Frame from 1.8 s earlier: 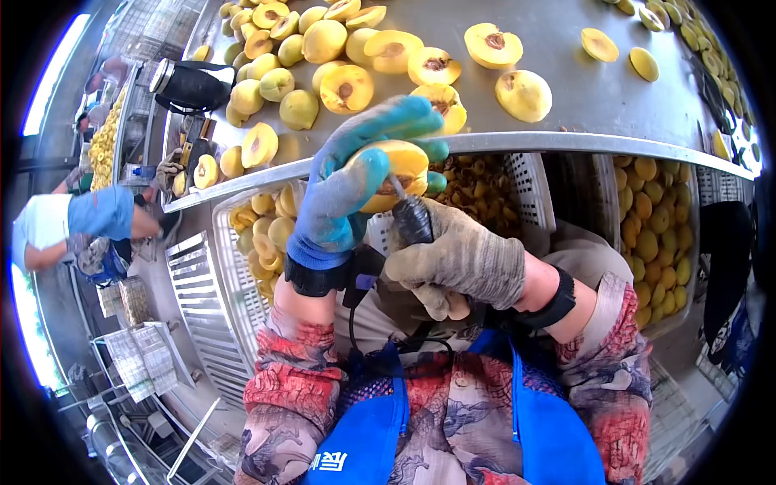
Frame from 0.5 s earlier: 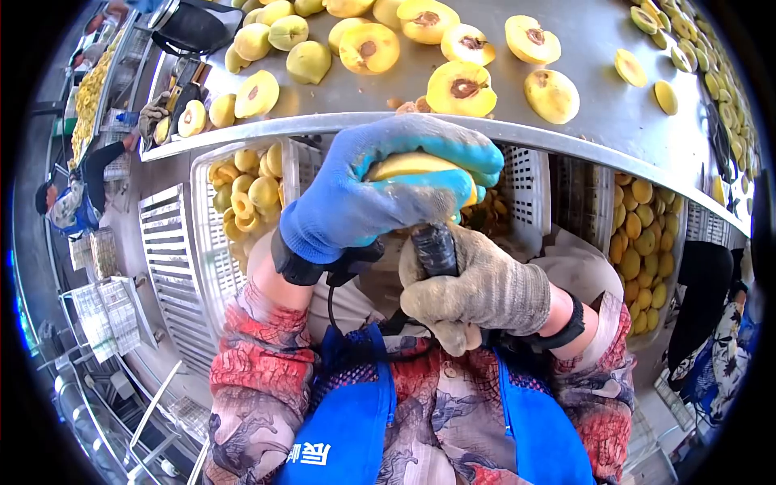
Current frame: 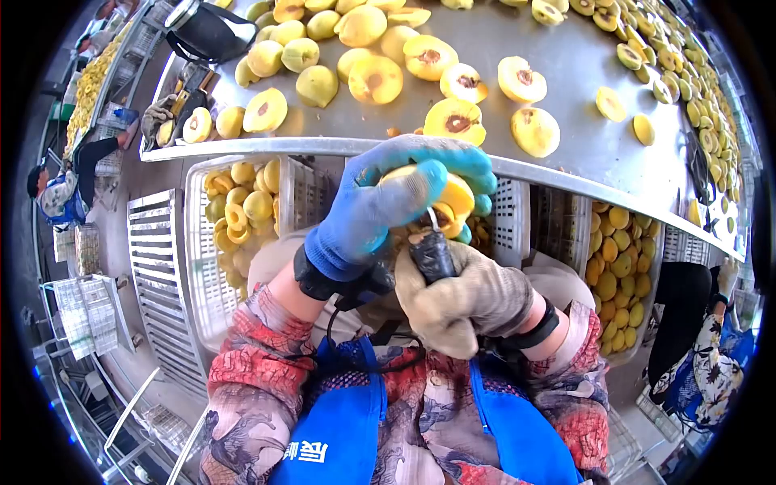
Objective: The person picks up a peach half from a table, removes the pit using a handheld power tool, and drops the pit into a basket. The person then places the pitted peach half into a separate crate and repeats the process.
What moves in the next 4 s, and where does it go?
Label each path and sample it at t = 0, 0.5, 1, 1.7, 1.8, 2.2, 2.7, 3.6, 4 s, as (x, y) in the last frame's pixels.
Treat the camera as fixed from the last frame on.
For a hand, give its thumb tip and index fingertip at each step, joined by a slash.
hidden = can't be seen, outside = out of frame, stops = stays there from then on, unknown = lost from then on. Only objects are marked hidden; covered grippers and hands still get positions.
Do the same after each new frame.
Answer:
black-handled pitting tool: (432, 255) (446, 252) (415, 243) (439, 183) (439, 181) (466, 178) (475, 175) (422, 194) (409, 206)
yellow peach half: (434, 199) (231, 182) hidden hidden hidden hidden hidden hidden hidden
yellow peach half: (376, 80) (376, 80) (380, 78) (369, 108) (391, 121) (423, 156) (440, 180) (419, 179) (408, 187)
left hand: (434, 170)/(474, 157) (190, 150)/(235, 124) (372, 78)/(364, 34) (379, 111)/(379, 70) (400, 106)/(402, 84) (404, 108)/(432, 95) (446, 145)/(463, 125) (411, 152)/(432, 119) (402, 162)/(421, 131)
right hand: (418, 314)/(421, 302) (457, 250)/(454, 246) (422, 254)/(427, 232) (405, 216)/(433, 165) (403, 213)/(438, 168) (438, 195)/(470, 163) (461, 183)/(480, 145) (412, 214)/(432, 188) (399, 230)/(415, 192)

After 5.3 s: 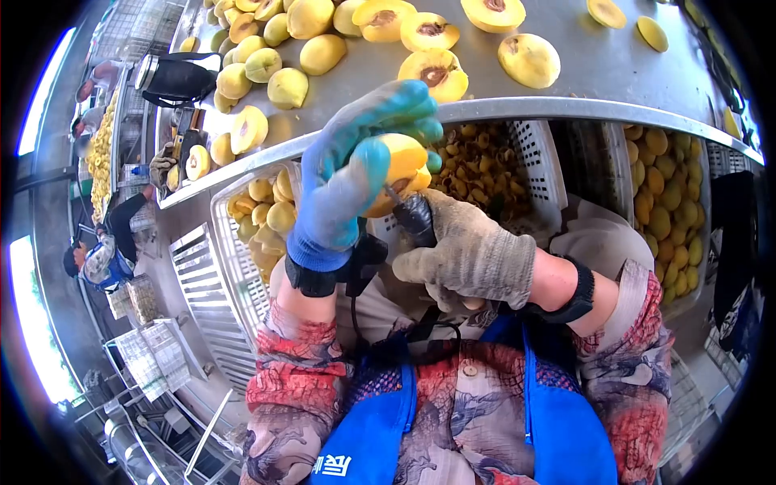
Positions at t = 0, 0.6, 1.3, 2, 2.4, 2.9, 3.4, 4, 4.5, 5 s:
black-handled pitting tool: (412, 216) (438, 280) (429, 309) (430, 221) (461, 161) (502, 76) (524, 50) (467, 77) (430, 123) (410, 140)
yellow peach half: (393, 172) (398, 211) (382, 231) (336, 150) hidden hidden hidden hidden hidden hidden
yellow peach half: (433, 75) (433, 75) (433, 75) (433, 75) (433, 75) (437, 76) (426, 67) (414, 116) (403, 118) (371, 122)
left hand: (381, 143)/(408, 103) (429, 229)/(453, 168) (410, 279)/(450, 187) (264, 113)/(348, 81) (216, 233)/(198, 211) (444, 88)/(417, 66) (418, 74)/(407, 15) (364, 76)/(404, 57) (350, 79)/(382, 49) (304, 96)/(353, 47)
right hand: (399, 266)/(405, 232) (425, 342)/(430, 319) (429, 377)/(423, 347) (428, 237)/(422, 198) (482, 233)/(471, 220) (488, 88)/(502, 66) (478, 68)/(501, 33) (444, 102)/(456, 57) (424, 133)/(434, 92) (399, 168)/(418, 122)

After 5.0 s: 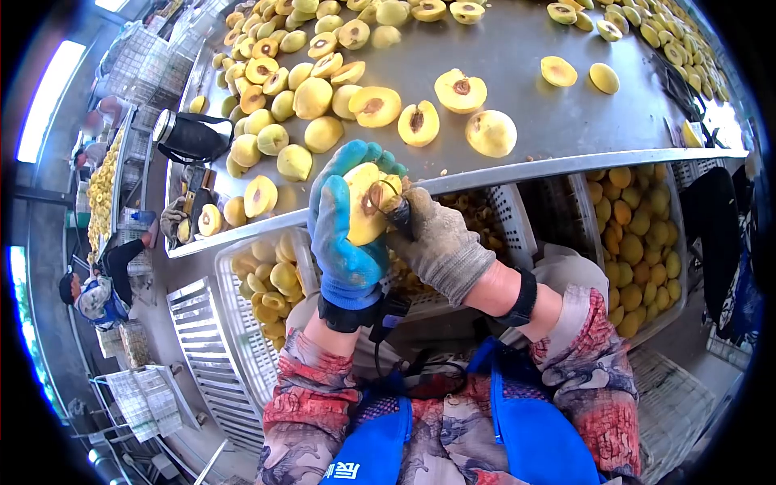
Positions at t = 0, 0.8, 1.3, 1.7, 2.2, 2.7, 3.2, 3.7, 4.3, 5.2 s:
black-handled pitting tool: (396, 212) (383, 235) (381, 239) (393, 262) (403, 270) (406, 272) (410, 278) (422, 315) (413, 323) (432, 291)
yellow peach half: (369, 202) (366, 220) (371, 221) (384, 232) (390, 232) (390, 230) (396, 234) (396, 269) (387, 270) hidden
left hand: (325, 186)/(355, 147) (337, 216)/(358, 166) (346, 218)/(363, 169) (370, 216)/(397, 188) (388, 224)/(412, 199) (392, 226)/(407, 190) (399, 226)/(418, 194) (414, 297)/(434, 238) (389, 283)/(436, 234) (323, 181)/(308, 141)
right hand: (388, 234)/(402, 198) (372, 260)/(383, 218) (365, 263)/(373, 218) (382, 305)/(379, 275) (388, 312)/(395, 303) (393, 317)/(402, 301) (402, 320)/(405, 309) (413, 363)/(419, 348) (414, 372)/(413, 360) (446, 286)/(442, 280)

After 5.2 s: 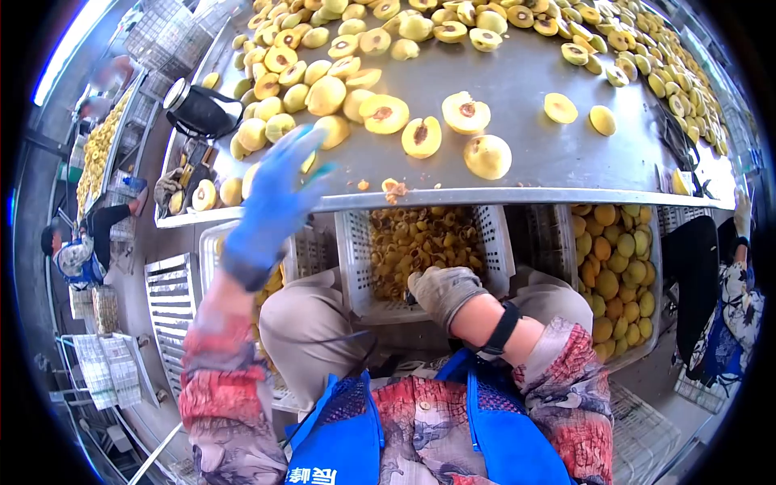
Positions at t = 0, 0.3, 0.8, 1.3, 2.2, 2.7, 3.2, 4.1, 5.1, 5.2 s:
black-handled pitting tool: (411, 296) (414, 288) (487, 175) (450, 191) (390, 229) (377, 237) (372, 248) (380, 266) (386, 292) (385, 292)
yellow peach half: (421, 137) (433, 143) (424, 181) (419, 217) (369, 221) (365, 230) (363, 235) (379, 239) (384, 260) (383, 261)
left hand: (328, 174)/(321, 135) (430, 146)/(441, 116) (423, 183)/(431, 144) (405, 223)/(411, 196) (345, 188)/(365, 172) (349, 201)/(362, 188) (353, 205)/(365, 192) (375, 213)/(395, 204) (389, 248)/(419, 245) (380, 243)/(420, 245)
right hand: (425, 292)/(422, 287) (429, 286)/(427, 282) (456, 185)/(469, 173) (427, 196)/(428, 199) (385, 245)/(396, 220) (371, 253)/(385, 232) (362, 267)/(374, 238) (366, 284)/(375, 250) (382, 329)/(386, 335) (383, 327)/(387, 332)

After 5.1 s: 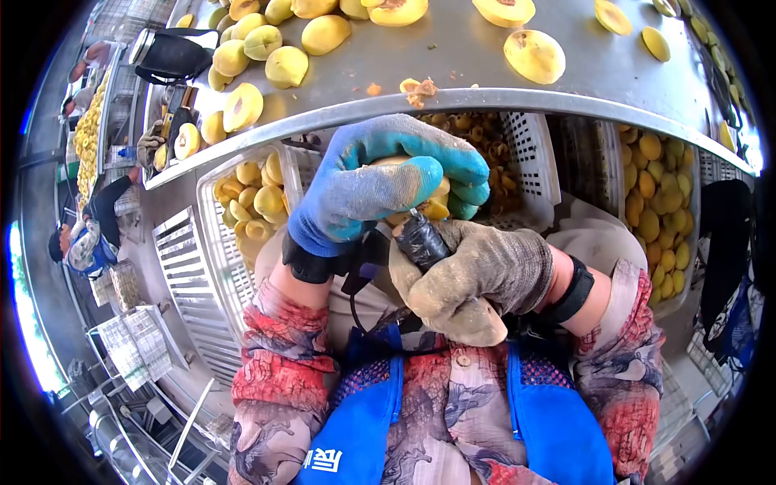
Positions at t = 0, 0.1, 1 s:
black-handled pitting tool: (422, 241) (421, 241) (454, 220)
left hand: (427, 172)/(471, 164) (412, 162)/(473, 165) (209, 168)/(196, 148)
right hand: (419, 303)/(424, 307) (420, 301)/(425, 304) (468, 216)/(466, 211)

